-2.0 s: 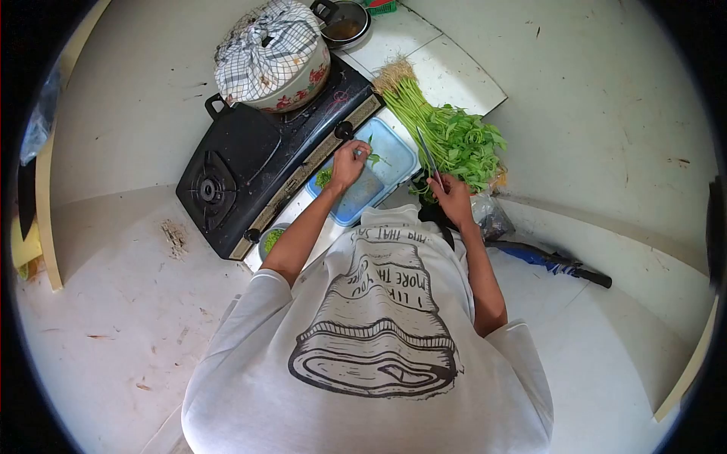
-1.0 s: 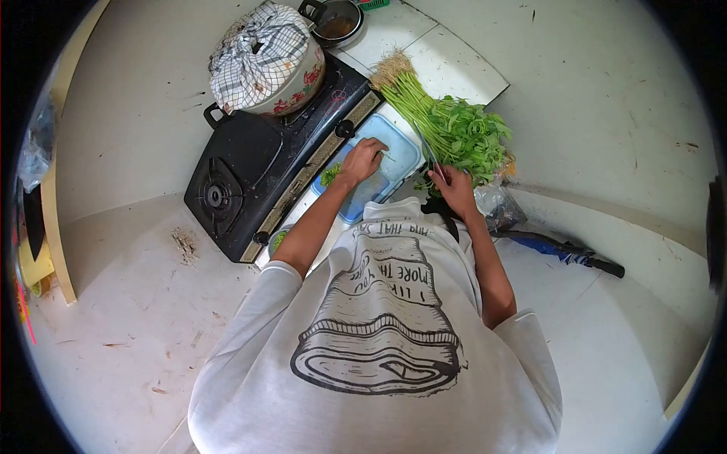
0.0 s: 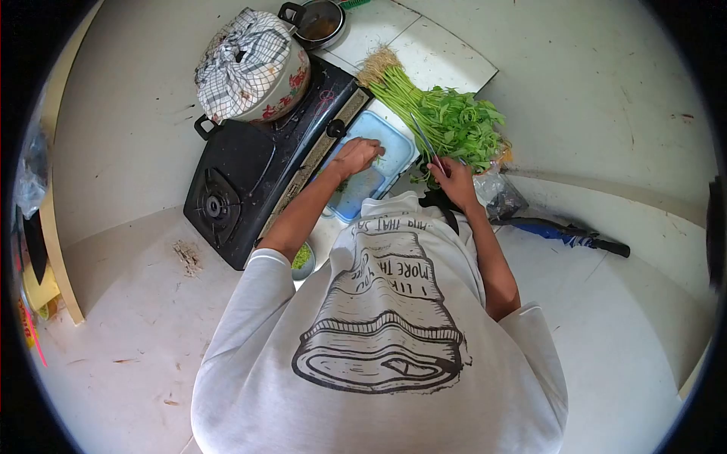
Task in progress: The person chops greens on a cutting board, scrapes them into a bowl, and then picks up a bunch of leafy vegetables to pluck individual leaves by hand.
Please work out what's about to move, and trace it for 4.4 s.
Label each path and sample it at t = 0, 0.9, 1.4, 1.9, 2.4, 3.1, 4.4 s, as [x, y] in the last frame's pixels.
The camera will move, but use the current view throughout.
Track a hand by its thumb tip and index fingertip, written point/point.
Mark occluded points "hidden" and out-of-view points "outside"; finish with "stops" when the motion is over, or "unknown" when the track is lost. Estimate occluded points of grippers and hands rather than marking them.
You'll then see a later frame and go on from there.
red-handled kitchen knife: [432, 152] [423, 154] [430, 151] [437, 151] [434, 149] [413, 117] [366, 73]
small bunch of leafy sprigs: [378, 157] [365, 148] [372, 150] [376, 152] [375, 150] [378, 142] [349, 107]
left hand: [372, 158]/[378, 154] [356, 145]/[356, 140] [362, 152]/[370, 148] [364, 153]/[378, 150] [365, 154]/[379, 147] [377, 135]/[378, 134] [347, 107]/[346, 100]
right hand: [431, 166]/[439, 171] [420, 167]/[431, 170] [430, 165]/[438, 169] [436, 166]/[444, 173] [434, 166]/[443, 172] [417, 138]/[426, 141] [351, 100]/[348, 97]

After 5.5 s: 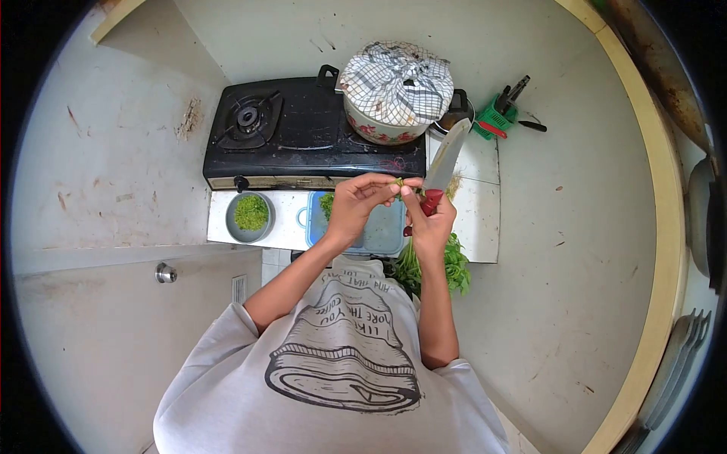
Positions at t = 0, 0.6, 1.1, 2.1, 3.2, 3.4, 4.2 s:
red-handled kitchen knife: [438, 176] [421, 178] [422, 176] [425, 175] [411, 180] [416, 183] [417, 196]
small bunch of leafy sprigs: [400, 184] [387, 188] [381, 187] [385, 188] [377, 193] [380, 197] [379, 207]
left hand: [394, 190]/[397, 182] [379, 192]/[383, 186] [375, 192]/[378, 181] [380, 188]/[385, 179] [372, 188]/[373, 179] [373, 195]/[376, 183] [372, 208]/[373, 197]
right hand: [406, 189]/[406, 185] [389, 192]/[393, 187] [386, 188]/[389, 184] [389, 185]/[392, 182] [380, 195]/[382, 191] [383, 197]/[385, 193] [385, 206]/[386, 204]

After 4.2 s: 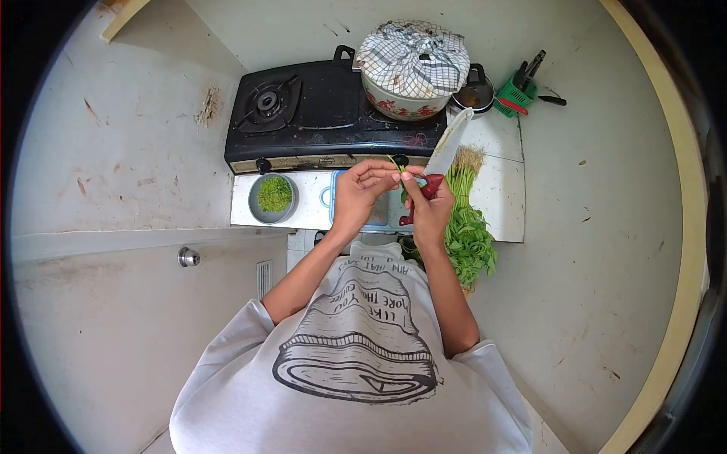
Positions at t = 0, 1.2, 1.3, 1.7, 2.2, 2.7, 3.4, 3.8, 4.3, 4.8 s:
red-handled kitchen knife: [438, 163] [432, 163] [430, 162] [424, 160] [412, 163] [428, 163] [414, 167] [409, 168] [411, 171] [404, 176]
small bunch of leafy sprigs: [401, 175] [394, 171] [393, 169] [391, 170] [388, 172] [385, 195] [381, 196] [380, 201] [382, 197] [379, 204]
left hand: [393, 176]/[394, 166] [389, 173]/[391, 167] [388, 173]/[392, 166] [384, 171]/[389, 166] [385, 171]/[391, 165] [383, 188]/[389, 182] [379, 189]/[385, 186] [379, 194]/[383, 189] [383, 189]/[387, 180] [378, 194]/[383, 191]
right hand: [406, 174]/[408, 172] [400, 175]/[401, 170] [399, 174]/[400, 169] [395, 175]/[398, 172] [392, 178]/[395, 175] [404, 177]/[404, 170] [396, 187]/[397, 181] [389, 190]/[389, 187] [390, 189]/[389, 185] [383, 192]/[382, 186]

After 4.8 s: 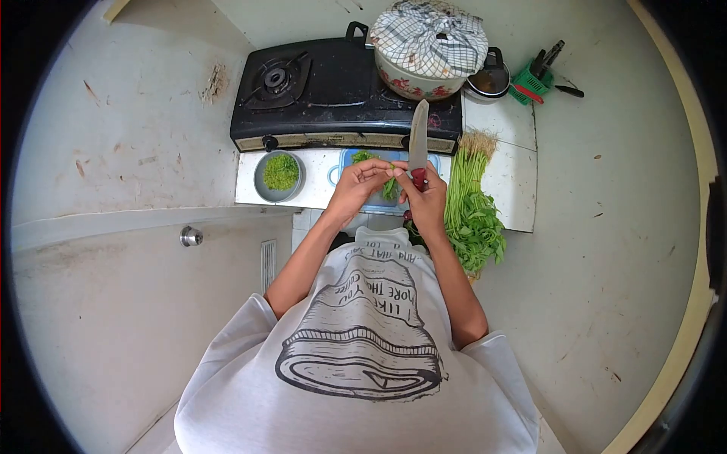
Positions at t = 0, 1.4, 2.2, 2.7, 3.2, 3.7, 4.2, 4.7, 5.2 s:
red-handled kitchen knife: [418, 157] [364, 192] [358, 197] stops
small bunch of leafy sprigs: [391, 184] [346, 183] stops
left hand: [390, 174]/[395, 171] [345, 188]/[345, 186] stops
right hand: [396, 172]/[395, 166] [364, 205]/[375, 209] [360, 210]/[372, 213] [361, 209]/[372, 212] [362, 208]/[373, 212] [362, 208]/[374, 211] [358, 204]/[370, 207] stops

